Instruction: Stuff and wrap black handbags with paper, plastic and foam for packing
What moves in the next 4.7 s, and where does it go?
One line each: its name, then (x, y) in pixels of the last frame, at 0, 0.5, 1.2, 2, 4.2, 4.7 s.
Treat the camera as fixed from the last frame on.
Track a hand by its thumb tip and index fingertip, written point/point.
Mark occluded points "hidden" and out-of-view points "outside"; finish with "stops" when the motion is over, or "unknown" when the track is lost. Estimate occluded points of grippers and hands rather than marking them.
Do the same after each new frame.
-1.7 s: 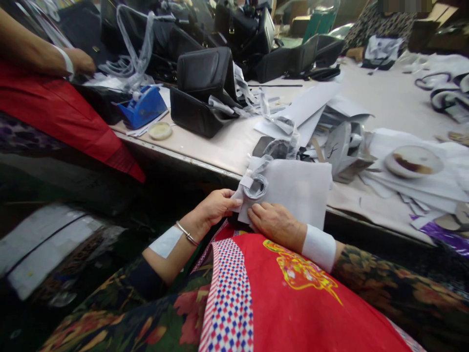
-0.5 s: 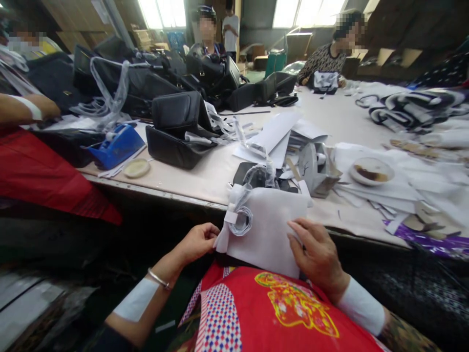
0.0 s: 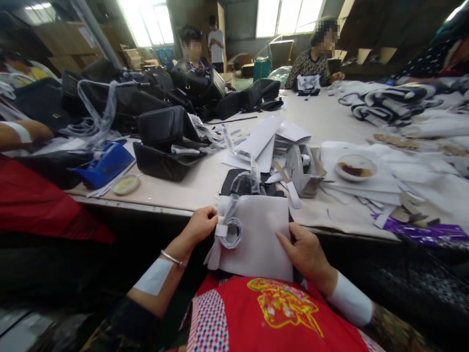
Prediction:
black handbag: (251, 220) (282, 205) (282, 216) (281, 241) (262, 223) (262, 223)
white foam sheet: (255, 237) (262, 234) (265, 240) (272, 242) (255, 231) (255, 231)
long black strap in plastic wrap: hidden hidden hidden hidden (257, 172) (274, 131)
folded white foam strip: hidden (279, 218) (300, 244) (341, 320) (280, 239) (280, 239)
left hand: (223, 216)/(219, 222) (246, 214)/(258, 196) (258, 227)/(264, 211) (287, 280)/(293, 257) (264, 153)/(262, 156) (274, 166)/(272, 177)
right hand: (279, 234)/(288, 243) (278, 236)/(266, 232) (289, 248)/(288, 234) (320, 314)/(308, 296) (302, 214)/(298, 206) (293, 93)/(284, 104)

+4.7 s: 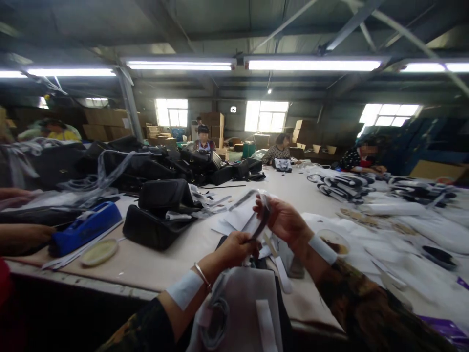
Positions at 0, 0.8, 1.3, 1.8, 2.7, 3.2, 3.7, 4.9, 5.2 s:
long black strap in plastic wrap: (258, 215) (266, 219) (253, 240) (262, 242) (296, 303) (260, 253) (248, 254) (252, 266) (257, 269)
left hand: (261, 244)/(260, 255) (256, 223)/(257, 230) (261, 230)/(265, 234) (256, 212)/(267, 217) (228, 205)/(239, 204) (249, 239)/(267, 252) (265, 274)/(265, 271) (264, 294)/(258, 298) (266, 305)/(256, 312)
right hand: (268, 194)/(263, 199) (289, 204)/(282, 197) (273, 240)/(267, 237) (265, 259)/(266, 273) outside (272, 287)/(272, 307) (262, 284)/(268, 306) (269, 298)/(259, 298) (266, 304)/(261, 309)

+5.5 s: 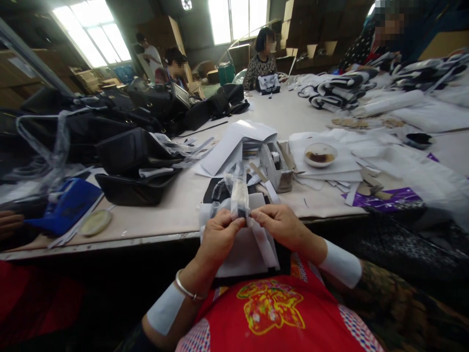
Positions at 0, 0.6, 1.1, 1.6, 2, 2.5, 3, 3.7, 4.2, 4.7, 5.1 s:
long black strap in plastic wrap: (240, 198) (248, 195) (245, 193) (236, 191) (232, 202) (242, 207) (225, 224) (241, 214) (242, 220) (240, 227) (237, 214)
left hand: (246, 220)/(248, 225) (248, 221)/(244, 230) (257, 239)/(261, 241) (252, 231)/(251, 234) (255, 238)/(251, 245) (254, 236)/(251, 244) (247, 244)/(240, 260) (251, 254)/(249, 260) (248, 247)/(247, 249) (246, 255)/(247, 255) (244, 225)/(241, 230)
right hand: (252, 213)/(251, 221) (250, 232)/(250, 239) (253, 224)/(260, 233) (250, 238)/(249, 241) (249, 235)/(258, 243) (244, 235)/(247, 238) (249, 243)/(255, 252) (239, 244)/(245, 249) (246, 262)/(246, 260) unknown

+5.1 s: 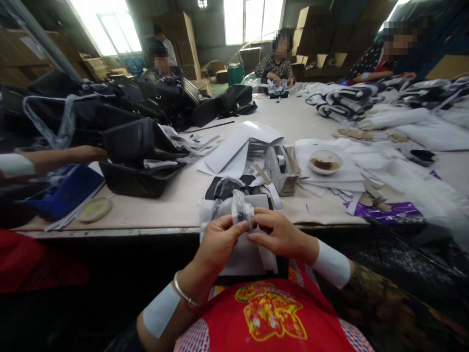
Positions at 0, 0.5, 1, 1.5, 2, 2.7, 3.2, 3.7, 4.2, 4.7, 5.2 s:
white and brown paper strip: hidden hidden hidden hidden hidden (311, 169) (302, 169) (296, 164) (312, 150) (265, 227) (248, 222)
left hand: (249, 223)/(245, 228) (249, 213)/(253, 219) (248, 208)/(249, 220) (245, 209)/(243, 217) (251, 209)/(249, 218) (245, 214)/(246, 221) (245, 213)/(247, 220) (245, 213)/(247, 220) (246, 213)/(248, 220) (242, 207)/(248, 210) (234, 210)/(242, 211)
right hand: (250, 231)/(255, 236) (243, 210)/(251, 220) (250, 200)/(235, 196) (253, 195)/(249, 195) (300, 170)/(300, 172) (319, 171)/(319, 178) (308, 167)/(300, 165) (301, 172)/(299, 173) (326, 151)/(320, 152) (259, 225)/(260, 232) (251, 222)/(257, 222)

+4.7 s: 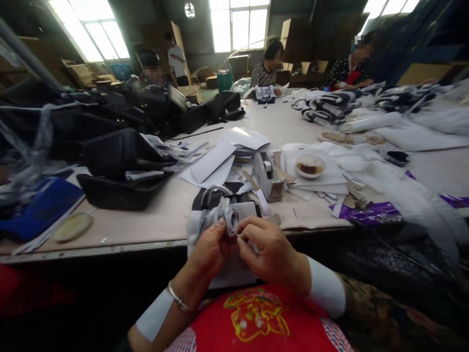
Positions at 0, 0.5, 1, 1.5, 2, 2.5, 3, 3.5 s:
long black strap in plastic wrap: (229, 218) (221, 220) (221, 220) (223, 222) (219, 224) (218, 224) (217, 227) (213, 229)
white and brown paper strip: (248, 242) (234, 234) (269, 252) (261, 251) (241, 232) (234, 214) (232, 215) (231, 219)
left hand: (227, 219)/(233, 222) (219, 222)/(227, 224) (217, 221)/(224, 225) (218, 222)/(226, 225) (222, 227)/(225, 237) (222, 237)/(225, 246) (221, 241)/(225, 244) (220, 243)/(227, 245)
right hand: (241, 239)/(242, 247) (237, 235)/(243, 234) (254, 221)/(251, 220) (240, 239)/(238, 221) (238, 230)/(233, 234) (228, 237)/(227, 241) (226, 238)/(227, 241) (209, 241)/(214, 235)

